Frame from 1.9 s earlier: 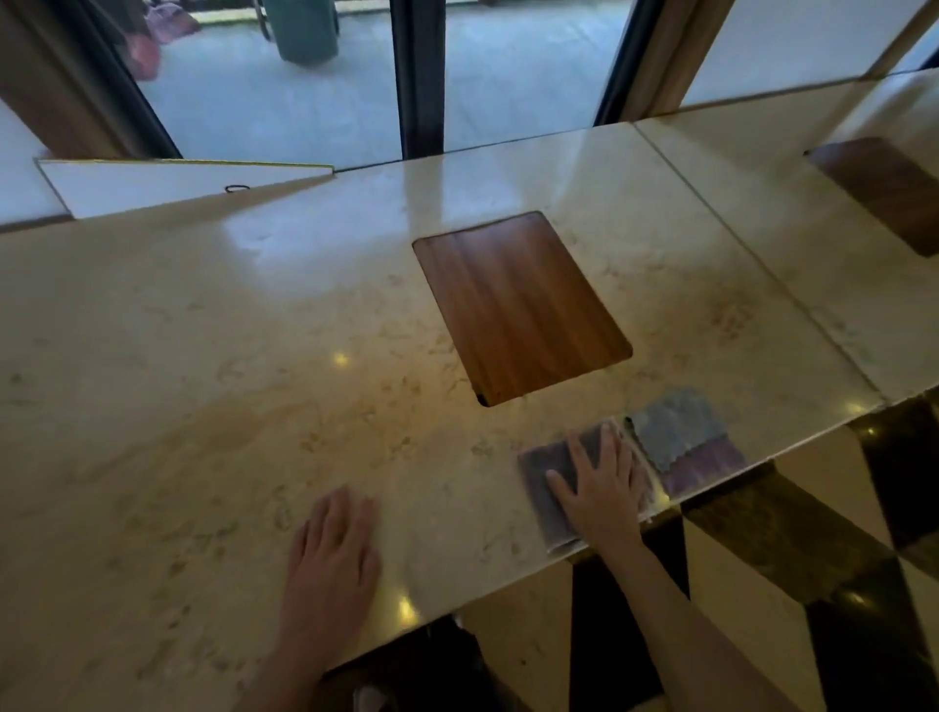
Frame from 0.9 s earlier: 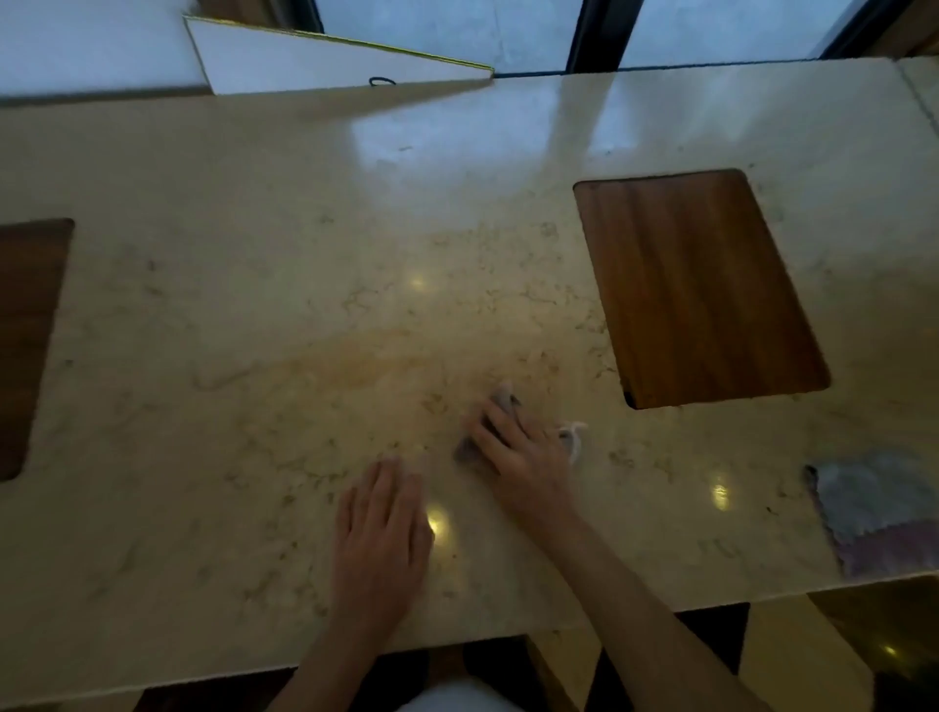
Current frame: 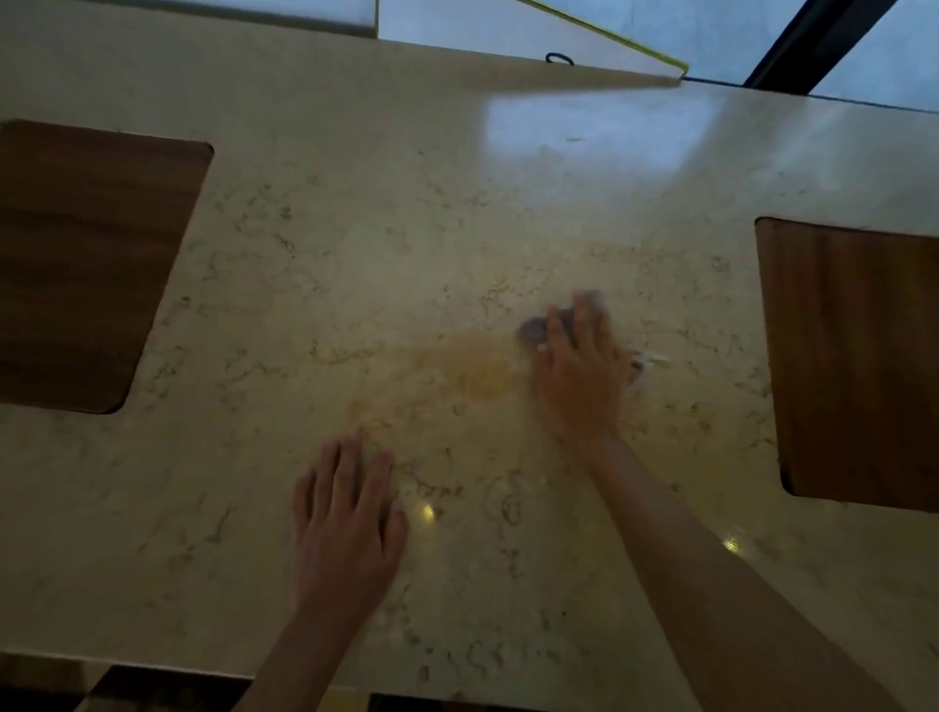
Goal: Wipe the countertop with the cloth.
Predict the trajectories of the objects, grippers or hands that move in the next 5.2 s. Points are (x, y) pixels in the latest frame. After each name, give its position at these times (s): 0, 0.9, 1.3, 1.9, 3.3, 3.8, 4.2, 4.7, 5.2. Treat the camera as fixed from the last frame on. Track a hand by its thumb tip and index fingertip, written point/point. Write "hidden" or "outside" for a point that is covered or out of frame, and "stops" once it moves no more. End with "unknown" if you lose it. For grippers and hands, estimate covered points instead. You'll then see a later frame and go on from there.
grey cloth with white trim: (577, 335) (544, 292) (329, 304) (268, 296) (437, 300) (416, 535) (409, 405) (445, 275) (614, 317)
left hand: (391, 505)/(375, 456) (255, 335)/(248, 294) (225, 319)/(224, 294) (158, 341)/(165, 305) (212, 374)/(214, 328) (217, 369)/(215, 329) (302, 327)/(294, 286) stops
right hand: (543, 347)/(555, 318) (522, 312)/(522, 282) (311, 340)/(285, 307) (238, 333)/(228, 296) (414, 323)/(406, 291) (397, 574)/(366, 545) (384, 437)/(363, 399) (411, 295)/(414, 258) (593, 314)/(623, 294)

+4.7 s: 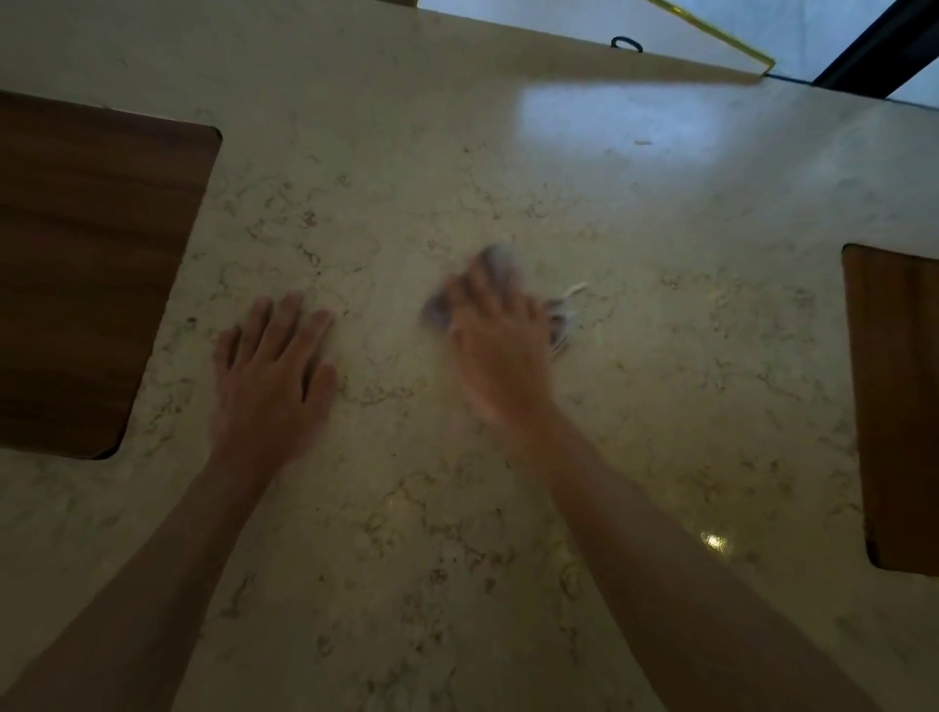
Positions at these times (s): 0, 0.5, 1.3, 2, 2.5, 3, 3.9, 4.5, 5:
grey cloth with white trim: (496, 301) (692, 361) (280, 334) (242, 412) (209, 662) (346, 309) (379, 678) (555, 471) (717, 289)
left hand: (324, 361)/(316, 311) (323, 363)/(318, 316) (58, 583)/(65, 514) (99, 576)/(103, 511) (91, 536)/(112, 495) (233, 545)/(228, 490) (239, 537)/(221, 485) (429, 485)/(399, 431) (433, 483)/(399, 428)
right hand: (457, 324)/(460, 279) (669, 357)/(698, 332) (250, 363)/(245, 320) (229, 415)/(226, 392) outside/(146, 706) (311, 349)/(302, 307) outside (522, 523)/(496, 477) (676, 305)/(667, 261)

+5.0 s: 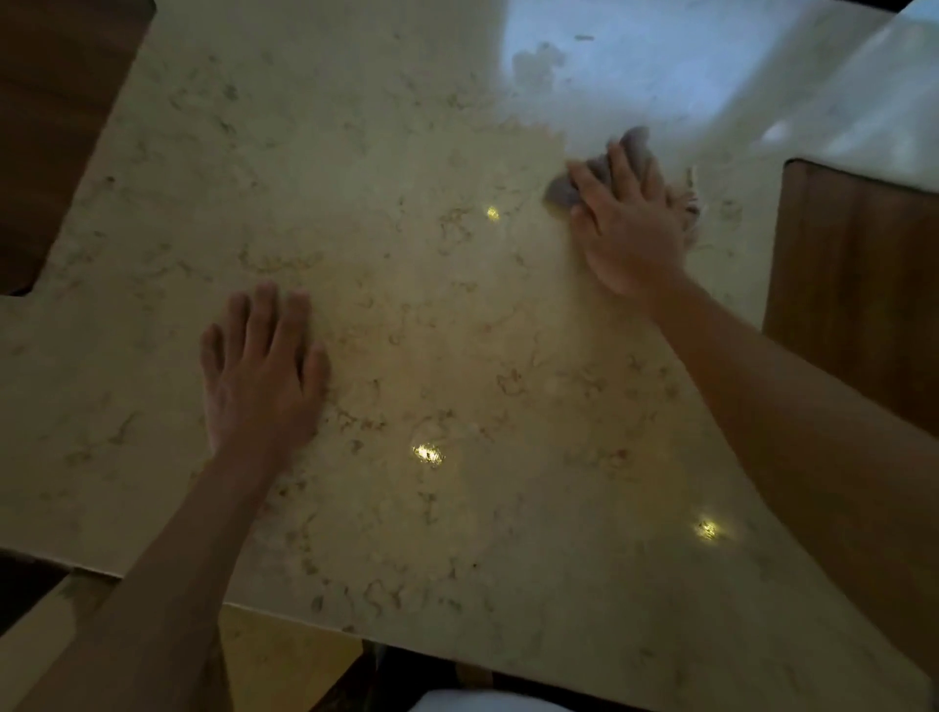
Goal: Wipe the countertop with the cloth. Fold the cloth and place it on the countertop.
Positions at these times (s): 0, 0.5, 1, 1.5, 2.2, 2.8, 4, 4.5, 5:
grey cloth with white trim: (622, 182) (649, 340) (591, 596) (557, 348) (525, 550) (539, 601) outside (846, 666) (842, 664)
left hand: (315, 349)/(290, 297) (481, 382)/(472, 324) (482, 379)/(473, 321) (471, 370)/(455, 320) (414, 456)/(424, 408) (522, 564)/(486, 572) (813, 702)/outside (797, 589)/(788, 569) outside
right hand: (577, 196)/(577, 153) (628, 373)/(604, 339) (603, 664)/(556, 642) (518, 373)/(518, 330) (472, 559)/(492, 507) (624, 559)/(617, 516) outside (937, 626)/outside outside

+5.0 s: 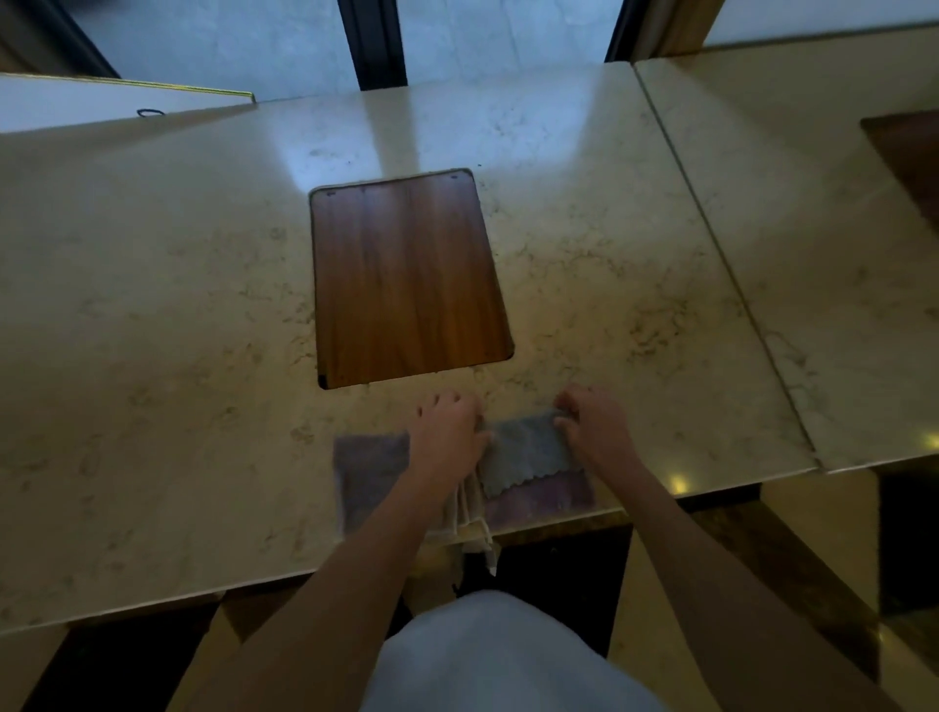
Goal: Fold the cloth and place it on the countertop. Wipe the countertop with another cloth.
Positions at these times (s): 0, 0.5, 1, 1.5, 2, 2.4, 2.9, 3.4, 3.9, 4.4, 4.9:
blue-grey and purple scalloped cloth: (531, 467) (477, 399) (203, 477) (179, 550) (237, 499) (237, 496) (237, 502) (261, 522) (278, 517) (170, 533) (94, 545)
left hand: (490, 425)/(482, 411) (423, 393)/(422, 380) (121, 495)/(118, 489) (89, 535)/(84, 535) (172, 476)/(159, 474) (98, 490)/(103, 477) outside outside outside outside outside
right hand: (556, 426)/(557, 412) (530, 378)/(535, 371) (249, 452)/(235, 429) (211, 512)/(212, 520) (283, 457)/(274, 446) (166, 508)/(180, 459) (177, 499)/(208, 456) (200, 523)/(246, 484) (219, 514)/(262, 476) (107, 529)/(149, 495) (21, 548)/(65, 506)

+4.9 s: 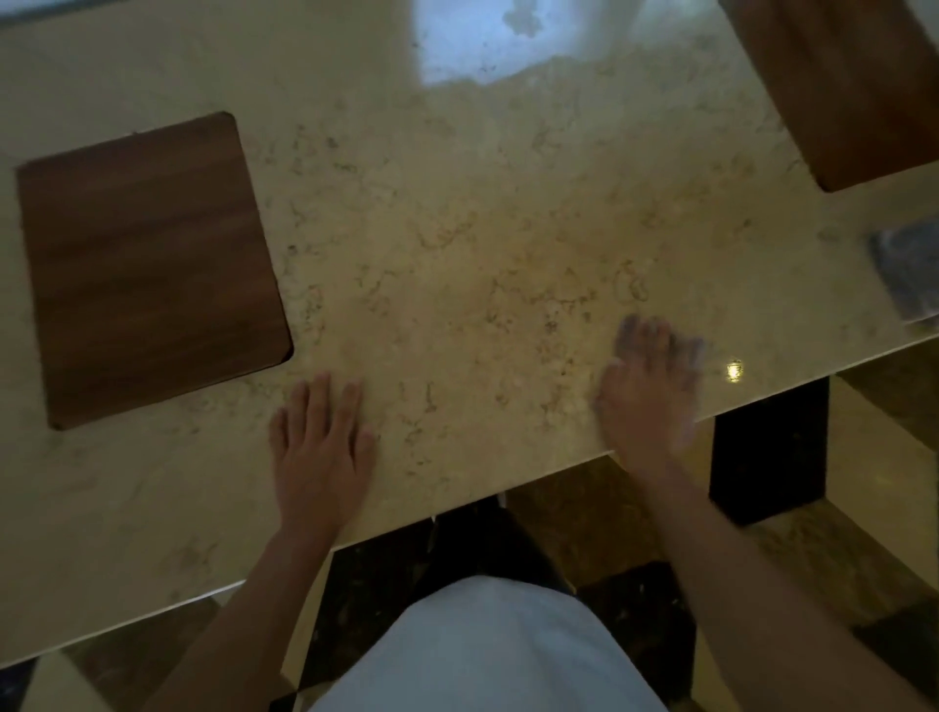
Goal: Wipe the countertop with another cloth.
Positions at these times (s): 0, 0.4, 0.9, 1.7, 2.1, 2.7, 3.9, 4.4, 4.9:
blue-grey and purple scalloped cloth: (653, 367) (608, 387) (451, 448) (350, 383) (533, 302) (530, 342) (780, 190) (679, 235) (609, 299)
left hand: (363, 429)/(345, 386) (361, 430)/(344, 386) (295, 419)/(291, 382) (295, 416)/(281, 381) (426, 388)/(406, 345) (425, 388)/(402, 349) (616, 284)/(589, 250) (506, 317)/(469, 316) (460, 353)/(422, 337)
right hand: (617, 369)/(648, 326) (579, 391)/(595, 348) (420, 477)/(415, 415) (308, 409)/(303, 357) (489, 320)/(514, 254) (504, 370)/(483, 319) (753, 188)/(758, 155) (660, 269)/(643, 219) (602, 330)/(566, 306)

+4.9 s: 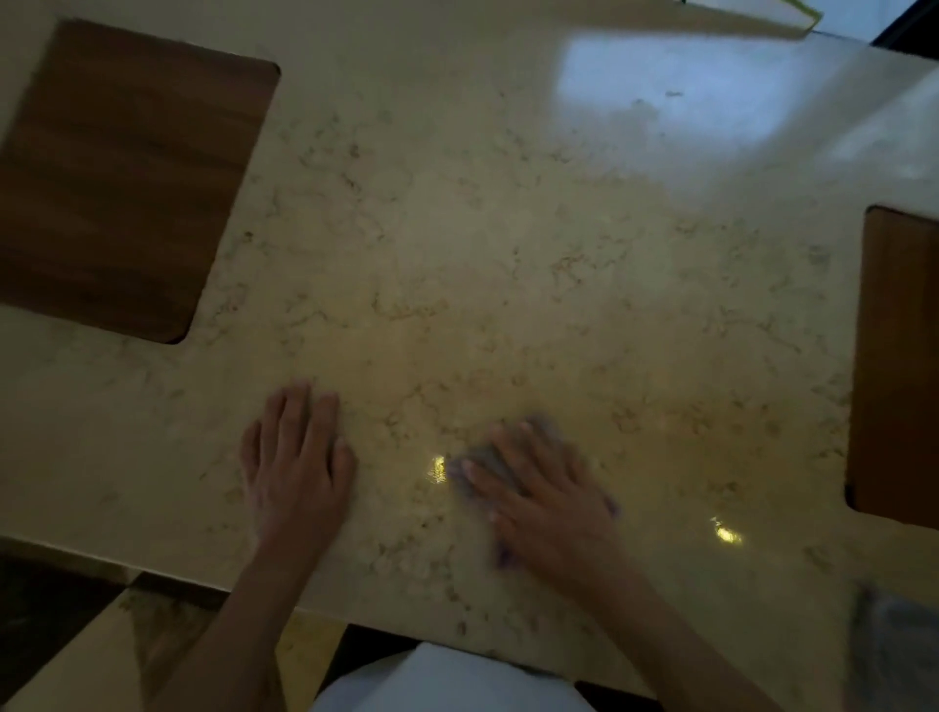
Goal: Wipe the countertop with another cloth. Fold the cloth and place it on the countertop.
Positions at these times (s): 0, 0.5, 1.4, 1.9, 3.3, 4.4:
blue-grey and purple scalloped cloth: (525, 477) (376, 437) (260, 261) (436, 218) (716, 581) (614, 566)
left hand: (337, 439)/(318, 396) (232, 439)/(210, 405) (108, 439)/(96, 401) (295, 448)/(286, 403) (527, 458)/(518, 401) (572, 530)/(568, 536)
right hand: (497, 505)/(478, 455) (341, 471)/(313, 429) (222, 287)/(208, 242) (397, 237)/(402, 186) (687, 608)/(676, 546) (647, 531)/(661, 494)

